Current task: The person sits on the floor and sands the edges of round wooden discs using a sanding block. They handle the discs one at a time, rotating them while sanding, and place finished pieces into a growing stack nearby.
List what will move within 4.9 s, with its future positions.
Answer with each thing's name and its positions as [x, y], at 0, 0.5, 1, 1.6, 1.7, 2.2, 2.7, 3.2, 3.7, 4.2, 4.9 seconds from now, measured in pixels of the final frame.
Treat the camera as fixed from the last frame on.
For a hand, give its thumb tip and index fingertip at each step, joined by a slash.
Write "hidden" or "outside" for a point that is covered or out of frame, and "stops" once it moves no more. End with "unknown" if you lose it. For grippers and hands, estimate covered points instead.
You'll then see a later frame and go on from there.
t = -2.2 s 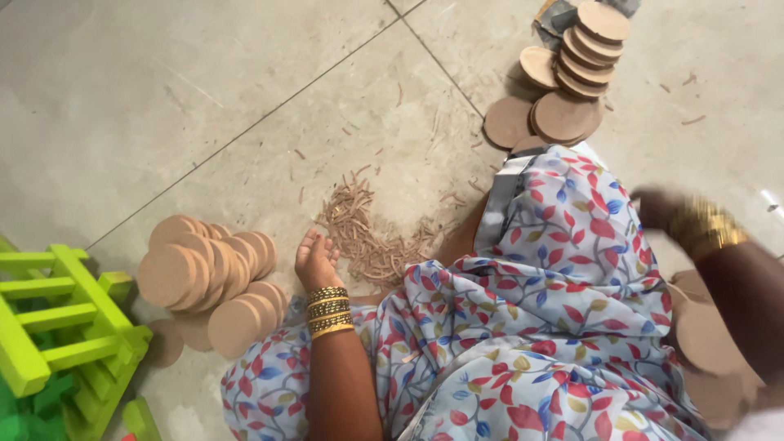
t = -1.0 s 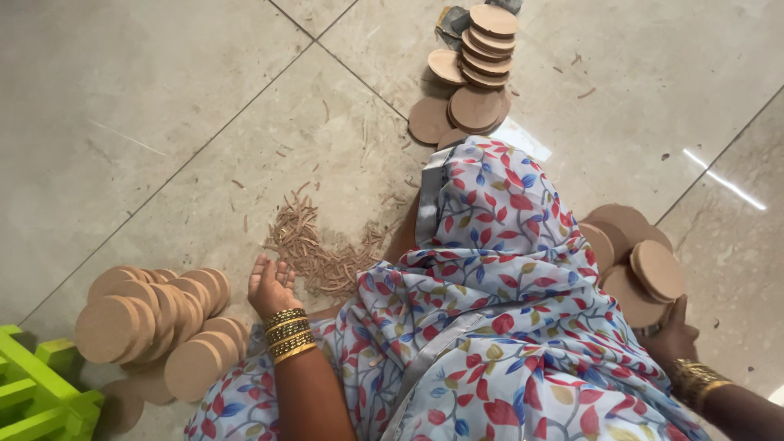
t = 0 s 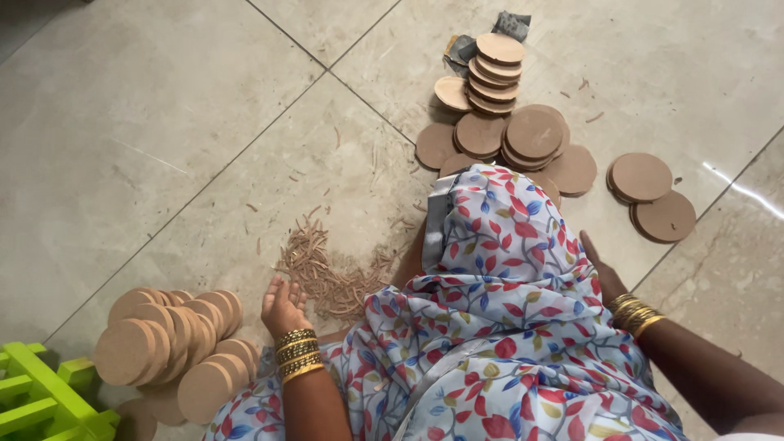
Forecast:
round wooden disc: hidden [515, 140] [504, 127] [504, 127] [504, 127] [504, 124] [485, 118] [492, 126] [491, 133] [454, 136] [339, 251]
thick stack of wooden discs: [534, 135] [544, 99] [551, 88] stops
short stack of wooden discs: [639, 176] [639, 176] [642, 175] [604, 105] stops
low stack of wooden discs with dark mark: [664, 217] [664, 217] [665, 208] [583, 131] stops
round wooden disc: [571, 170] [571, 170] [571, 170] [540, 155] [535, 150] stops
short stack of wooden discs: hidden [514, 144] [497, 129] stops
left hand: [284, 283]/[278, 276] [287, 284]/[282, 279] [287, 278]/[283, 273] [287, 285]/[282, 280] [287, 285]/[282, 279] [288, 283]/[283, 278] [296, 271]/[292, 265] [298, 271]/[294, 265] [298, 272]/[295, 266] [311, 261]/[306, 254] [332, 250]/[327, 240]
right hand: [566, 267]/[599, 233] [503, 170]/[545, 117] [632, 230]/[719, 194] [535, 193]/[556, 164] [517, 221]/[529, 189] [500, 153]/[499, 123] [498, 106]/[500, 102] [508, 128]/[514, 94] [491, 156]/[513, 120] [460, 129]/[466, 112] [372, 180]/[377, 178]

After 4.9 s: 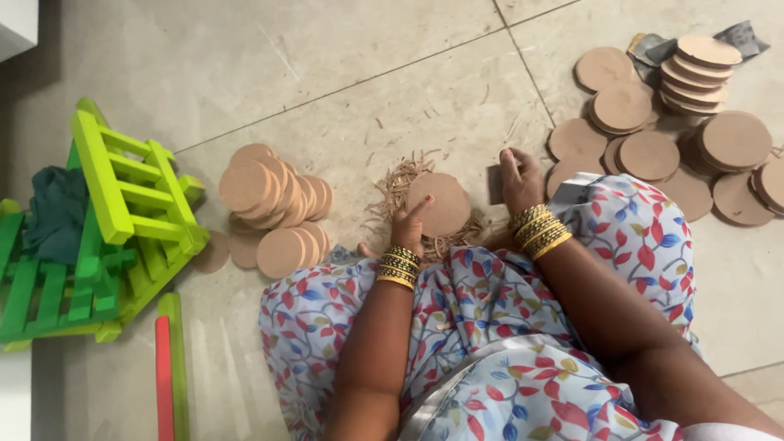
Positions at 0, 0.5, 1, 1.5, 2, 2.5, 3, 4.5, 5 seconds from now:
folded grey sandpaper: [497, 184] [466, 195] [468, 186] [471, 197] [470, 195] [482, 191] [473, 198] [465, 207] [463, 211]
round wooden disc: [437, 203] [443, 214] [446, 218] [451, 225] [454, 227] [455, 223] [465, 237] [460, 245] [460, 246]
left hand: [429, 200]/[426, 190] [437, 204]/[432, 192] [440, 208]/[437, 198] [448, 214]/[447, 205] [452, 217]/[449, 207] [453, 212]/[451, 202] [467, 235]/[459, 219] [469, 244]/[459, 233] [471, 246]/[461, 233]
right hand: [499, 154]/[502, 155] [468, 188]/[461, 202] [476, 183]/[465, 197] [471, 193]/[468, 207] [475, 195]/[474, 210] [485, 179]/[480, 201] [474, 199]/[470, 209] [467, 211]/[471, 222] [465, 217]/[464, 222]

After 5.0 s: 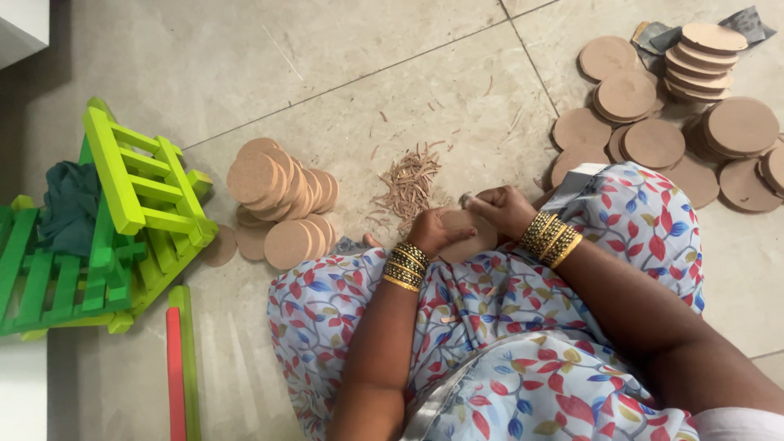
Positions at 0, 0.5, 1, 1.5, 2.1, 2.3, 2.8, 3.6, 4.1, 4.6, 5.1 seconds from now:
folded grey sandpaper: [467, 201] [482, 181] [475, 198] [480, 189] [480, 189] [474, 204] [476, 205] [478, 190] [481, 190] [480, 194] [485, 185]
round wooden disc: [464, 234] [458, 214] [444, 208] [445, 211] [450, 218] [456, 226] [457, 228] [453, 220] [456, 222] [460, 231] [458, 212]
left hand: [474, 234]/[465, 223] [450, 202]/[443, 197] [437, 193]/[431, 197] [441, 194]/[437, 192] [449, 200]/[445, 198] [459, 210]/[453, 208] [458, 208]/[440, 178] [452, 202]/[450, 199] [455, 205]/[452, 199] [464, 218]/[458, 213] [458, 203]/[454, 197]
right hand: [469, 206]/[468, 211] [476, 189]/[475, 199] [475, 192]/[475, 211] [484, 178]/[475, 196] [482, 179]/[476, 195] [471, 197]/[472, 210] [470, 195]/[470, 213] [471, 190]/[474, 204] [483, 177]/[477, 193] [473, 187]/[469, 206] [474, 186]/[477, 200]

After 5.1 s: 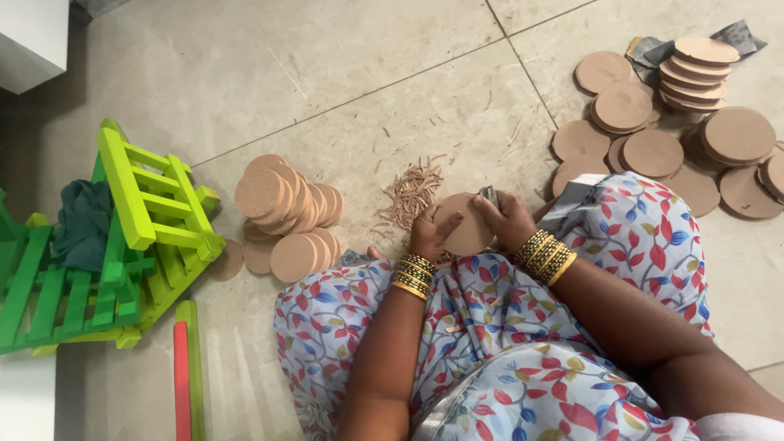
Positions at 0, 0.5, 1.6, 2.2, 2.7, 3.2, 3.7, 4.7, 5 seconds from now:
folded grey sandpaper: [489, 197] [486, 200] [491, 206] [479, 209] [464, 200] [482, 195] [497, 182] hidden hidden
round wooden disc: [463, 224] [459, 233] [454, 216] [448, 215] [443, 209] [303, 236] [293, 254] stops
left hand: [462, 215]/[458, 209] [462, 222]/[457, 218] [432, 203]/[437, 196] [424, 200]/[437, 205] [423, 207]/[435, 210] [308, 245]/[315, 250] [287, 240]/[261, 276] [373, 207]/[357, 198] [373, 208]/[357, 199]
right hand: [477, 198]/[481, 212] [484, 183]/[475, 195] [489, 184]/[484, 201] [478, 198]/[471, 213] [462, 211]/[461, 186] [479, 200]/[484, 208] [495, 187]/[498, 195] [561, 139]/[565, 139] [563, 137]/[564, 139]

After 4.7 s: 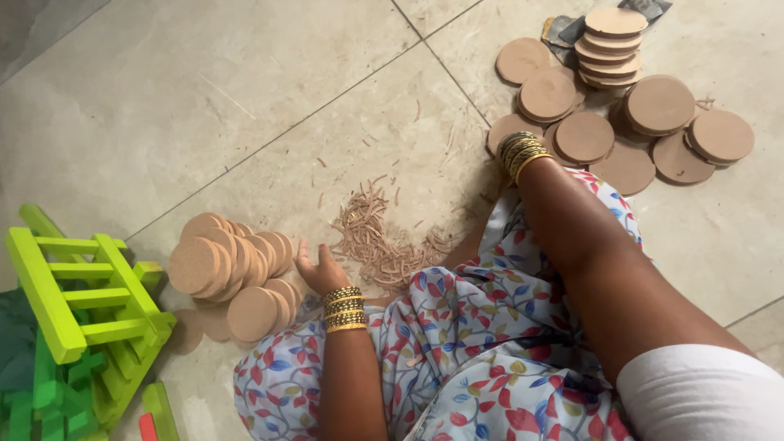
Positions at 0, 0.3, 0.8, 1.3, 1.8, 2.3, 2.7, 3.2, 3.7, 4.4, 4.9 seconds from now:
folded grey sandpaper: hidden hidden [477, 158] [450, 207] [423, 222] [425, 225] [419, 226] [422, 234] [415, 236] [417, 251] [440, 217]
round wooden disc: hidden hidden [471, 188] [397, 249] [398, 254] [392, 259] [404, 264] [409, 267] [409, 269] [410, 270] [415, 252]
left hand: [323, 247]/[305, 240] [323, 248]/[306, 241] [364, 232]/[354, 222] [381, 239]/[385, 228] [378, 243]/[391, 231] [371, 245]/[383, 234] [384, 248]/[399, 241] [405, 251]/[400, 250] [413, 254]/[402, 250] [417, 257]/[393, 258] [420, 253]/[408, 245]
right hand: [494, 139]/[499, 137] [495, 137]/[498, 137] [469, 172]/[472, 165] [440, 198]/[436, 211] [423, 220]/[415, 234] [428, 222]/[416, 218] [419, 233]/[421, 244] [419, 240]/[426, 242] [419, 240]/[416, 242] [414, 258]/[408, 245] [437, 215]/[430, 211]

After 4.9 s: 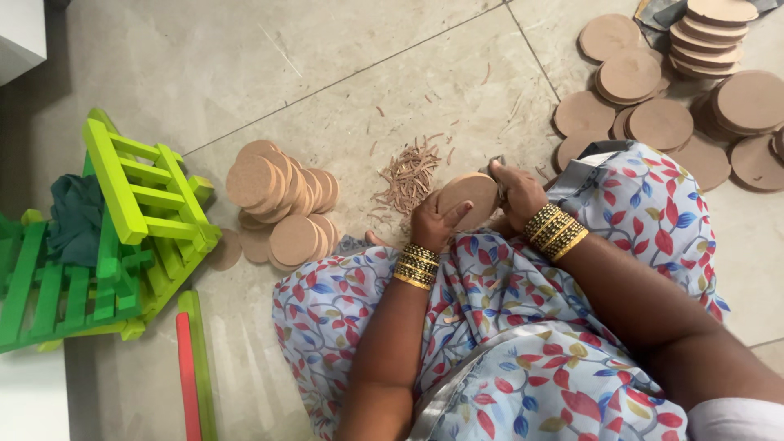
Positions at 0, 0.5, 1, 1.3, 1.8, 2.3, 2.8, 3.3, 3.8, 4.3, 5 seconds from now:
folded grey sandpaper: [497, 172] [479, 163] [475, 171] [453, 210] [490, 168] [492, 168] [480, 192] [525, 141] hidden hidden hidden
round wooden disc: [467, 201] [461, 197] [460, 201] [450, 215] [474, 197] [472, 200] [296, 227] [281, 241] [287, 240] stops
round wooden disc: [581, 152] [581, 152] [581, 152] [581, 152] [581, 152] [581, 152] [581, 152] [580, 153] [579, 154] [561, 161] [481, 202]
left hand: [470, 204]/[458, 196] [464, 202]/[455, 187] [464, 203]/[455, 189] [457, 204]/[452, 192] [474, 207]/[464, 190] [477, 206]/[464, 193] [286, 220]/[284, 231] [268, 237]/[255, 259] [278, 219]/[256, 259] [328, 191]/[303, 185] [469, 203]/[449, 205]
right hand: [496, 168]/[488, 165] [478, 168]/[474, 163] [476, 172]/[471, 168] [458, 211]/[452, 191] [488, 165]/[482, 174] [494, 162]/[479, 177] [483, 175]/[473, 189] [503, 155]/[517, 145] [581, 136]/[597, 128] [568, 132]/[577, 130] [500, 197]/[505, 193]

